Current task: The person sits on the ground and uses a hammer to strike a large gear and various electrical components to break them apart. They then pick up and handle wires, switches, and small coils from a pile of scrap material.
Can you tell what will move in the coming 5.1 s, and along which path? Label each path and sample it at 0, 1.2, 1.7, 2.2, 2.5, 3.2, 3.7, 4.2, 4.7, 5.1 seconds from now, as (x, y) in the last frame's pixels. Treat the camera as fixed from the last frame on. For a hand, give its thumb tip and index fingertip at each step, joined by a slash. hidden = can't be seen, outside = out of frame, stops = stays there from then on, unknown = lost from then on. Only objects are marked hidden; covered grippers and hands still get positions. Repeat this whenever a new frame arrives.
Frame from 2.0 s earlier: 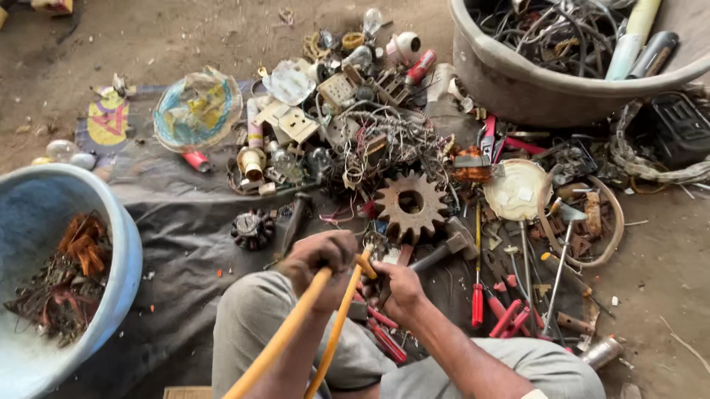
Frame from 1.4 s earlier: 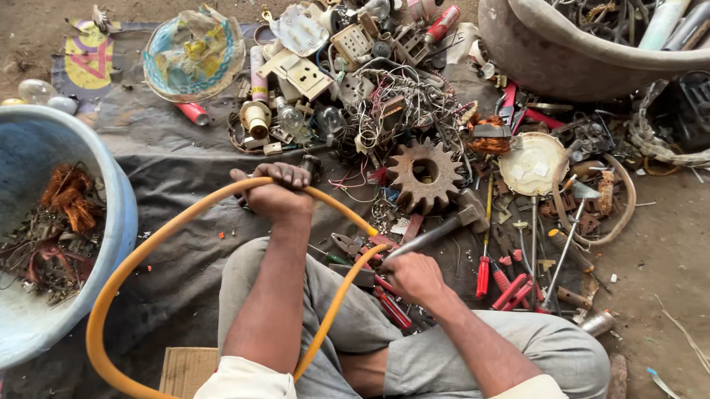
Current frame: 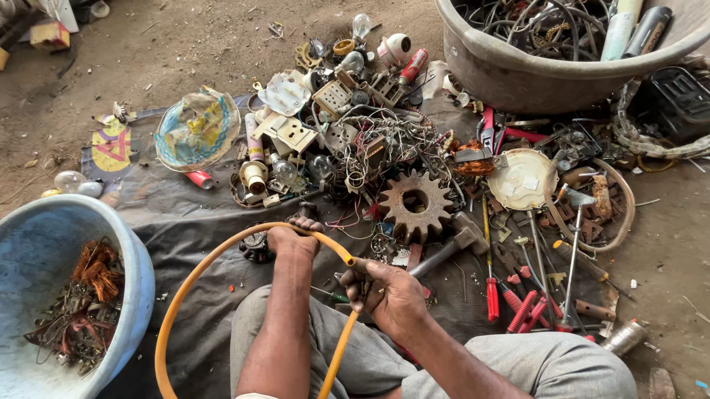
orange rubber hose: (172, 313) (163, 349) (163, 340) (155, 334) (154, 330) (201, 328) (381, 227) (437, 338) hidden hidden
left hand: (283, 224)/(290, 222) (255, 217)/(282, 211) (258, 216)/(278, 206) (262, 216)/(273, 209) (250, 233)/(265, 223) (330, 294)/(368, 306) (297, 329)/(293, 318) (313, 217)/(316, 218) (318, 208)/(322, 211) (327, 212)/(328, 225)
right hand: (375, 263)/(351, 264) (277, 183)/(251, 199) (365, 210)/(359, 205) (326, 319)/(332, 311) (333, 331)/(341, 312) (359, 335)/(373, 322) (550, 318)/(525, 318) (491, 345)/(485, 342) outside (410, 285)/(413, 281)

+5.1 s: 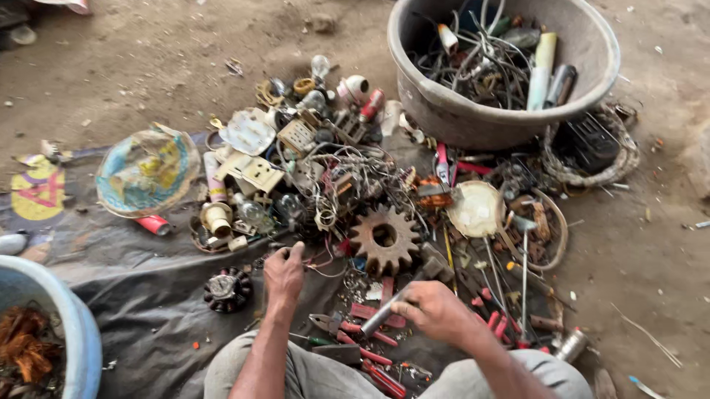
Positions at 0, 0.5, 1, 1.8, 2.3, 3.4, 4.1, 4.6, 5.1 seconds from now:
cream bulb holder with red and white wires: hidden hidden (326, 219) (326, 219) (326, 219) (326, 219) (331, 225) (335, 224) (301, 214)
left hand: (300, 242)/(299, 255) (312, 245)/(337, 254) (323, 250)/(341, 261) (315, 240)/(346, 249) (311, 242)/(310, 246) (309, 237)/(310, 240) (334, 246)/(332, 250) (314, 235)/(322, 245) (239, 241)/(246, 238)
right hand: (395, 307)/(396, 303) (358, 307)/(372, 268) (362, 307)/(363, 275) (369, 292)/(369, 275) (435, 204)/(450, 183) (364, 284)/(370, 276) (409, 274)/(404, 266) (560, 282)/(569, 262) (409, 300)/(411, 274)

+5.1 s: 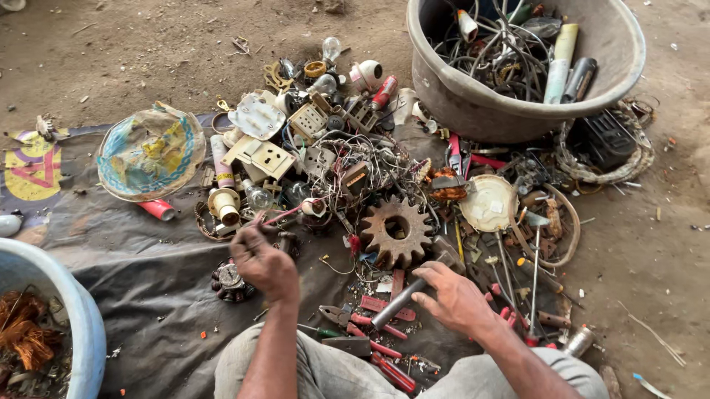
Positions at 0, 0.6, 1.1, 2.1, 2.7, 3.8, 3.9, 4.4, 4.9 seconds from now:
metal-handled hammer: (410, 292) (410, 292) (410, 292) (421, 281) (446, 295) stops
small motor core with copper coils: (447, 185) (438, 174) (375, 126) (342, 144) stops
cream bulb holder with red and white wires: (314, 207) (343, 222) stops
small round metal fitting: hidden hidden hidden hidden hidden hidden (375, 215) (325, 229) hidden
left hand: (250, 231)/(256, 229) (302, 222)/(297, 221) (312, 223)/(311, 224) (317, 227)/(317, 229) (317, 226)/(317, 229) (325, 225)/(337, 237) (318, 225)/(322, 234) (296, 210)/(332, 216) (316, 215)/(334, 226)
right hand: (417, 297)/(419, 272) (423, 184)/(447, 162) (375, 132)/(382, 120) (435, 248)/(436, 237) (439, 246)/(441, 237) (365, 236)/(362, 221) (374, 213)/(371, 204) (340, 242)/(336, 217) (450, 242)/(453, 227)

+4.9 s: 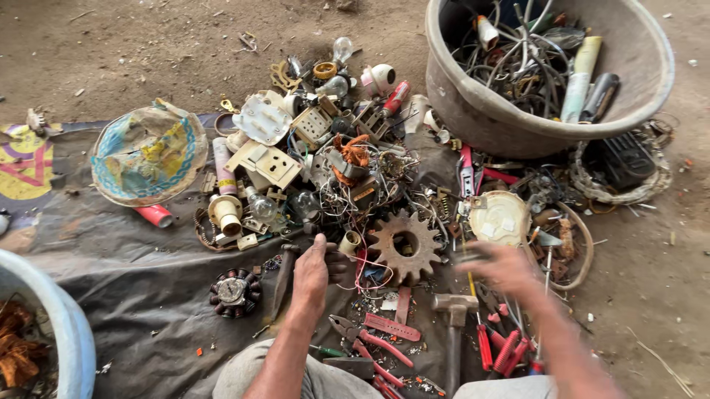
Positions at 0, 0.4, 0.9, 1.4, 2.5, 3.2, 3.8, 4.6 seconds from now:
small dark metal component: hidden hidden (425, 183) (426, 181) (399, 207) (409, 228) (382, 278) (394, 283)
left hand: (319, 237)/(337, 247) (329, 240)/(340, 249) (331, 245)/(330, 250) (335, 243)/(335, 250) (337, 247)/(336, 254) (353, 251)/(359, 250) (383, 289)/(379, 274) (384, 291)/(393, 277)
right hand: (461, 270)/(464, 252) (550, 238)/(541, 237) (424, 189)/(424, 184) (432, 173)/(430, 173) (401, 204)/(411, 208) (417, 223)/(413, 232) (395, 283)/(382, 281) (409, 279)/(391, 280)

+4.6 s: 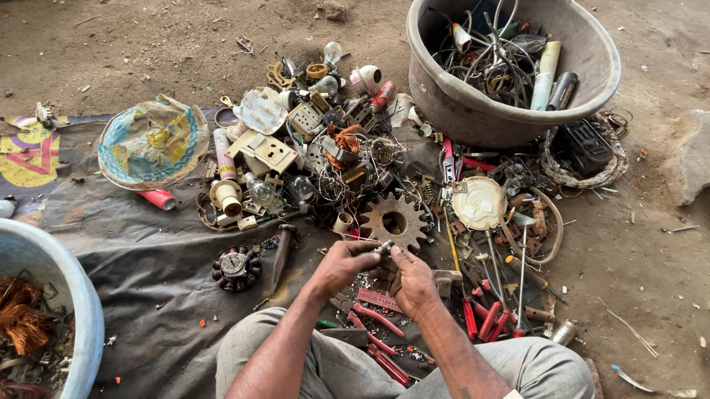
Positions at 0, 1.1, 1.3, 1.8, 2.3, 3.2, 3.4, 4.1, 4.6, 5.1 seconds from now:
small dark metal component: (384, 250) (330, 238) (325, 235) (314, 235) (317, 243) (290, 238) (304, 233) (321, 244) (323, 248) (325, 242)
red-handled screwdriver: (387, 365) (387, 365) (387, 365) (372, 344) (386, 286) (385, 255) (385, 247) (355, 276) (359, 280) (372, 272)
red-handled pliers: (355, 309) (355, 309) (347, 303) (348, 296) stops
left hand: (375, 256)/(383, 246) (317, 222)/(335, 220) (312, 218)/(330, 221) (305, 218)/(315, 217) (310, 223)/(319, 228) (280, 230)/(287, 222) (295, 230)/(305, 220) (316, 233)/(333, 232) (321, 237)/(337, 246) (323, 237)/(338, 237)
right hand: (398, 247)/(382, 250) (369, 322)/(372, 319) (373, 307)/(377, 303) (372, 348)/(376, 336) (385, 299)/(379, 292) (384, 255)/(383, 263) (376, 269)/(370, 270) (358, 294)/(348, 288) (364, 298)/(351, 298) (370, 296)/(380, 264)

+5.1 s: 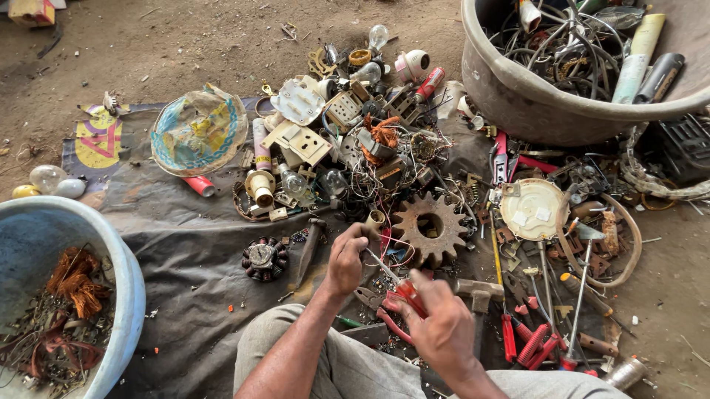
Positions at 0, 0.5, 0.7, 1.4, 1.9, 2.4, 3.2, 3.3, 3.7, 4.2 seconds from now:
red-handled screwdriver: (403, 288) (369, 296) (373, 299) (387, 311) (383, 294) (386, 296) (400, 294) (403, 294) (406, 290) (410, 290)
left hand: (359, 239)/(375, 240) (366, 235)/(384, 231) (365, 235)/(382, 233) (354, 228)/(370, 220) (355, 234)/(376, 228) (357, 235)/(378, 232) (361, 243)/(383, 241) (361, 242)/(384, 239) (360, 243)/(382, 234) (377, 241)/(373, 249)
right hand: (404, 308)/(418, 274) (384, 301)/(386, 283) (369, 298)/(383, 282) (391, 339)/(399, 293) (388, 315)/(386, 285) (392, 315)/(389, 286) (407, 307)/(413, 303) (405, 311)/(419, 300) (409, 306)/(427, 301) (410, 306)/(425, 290)

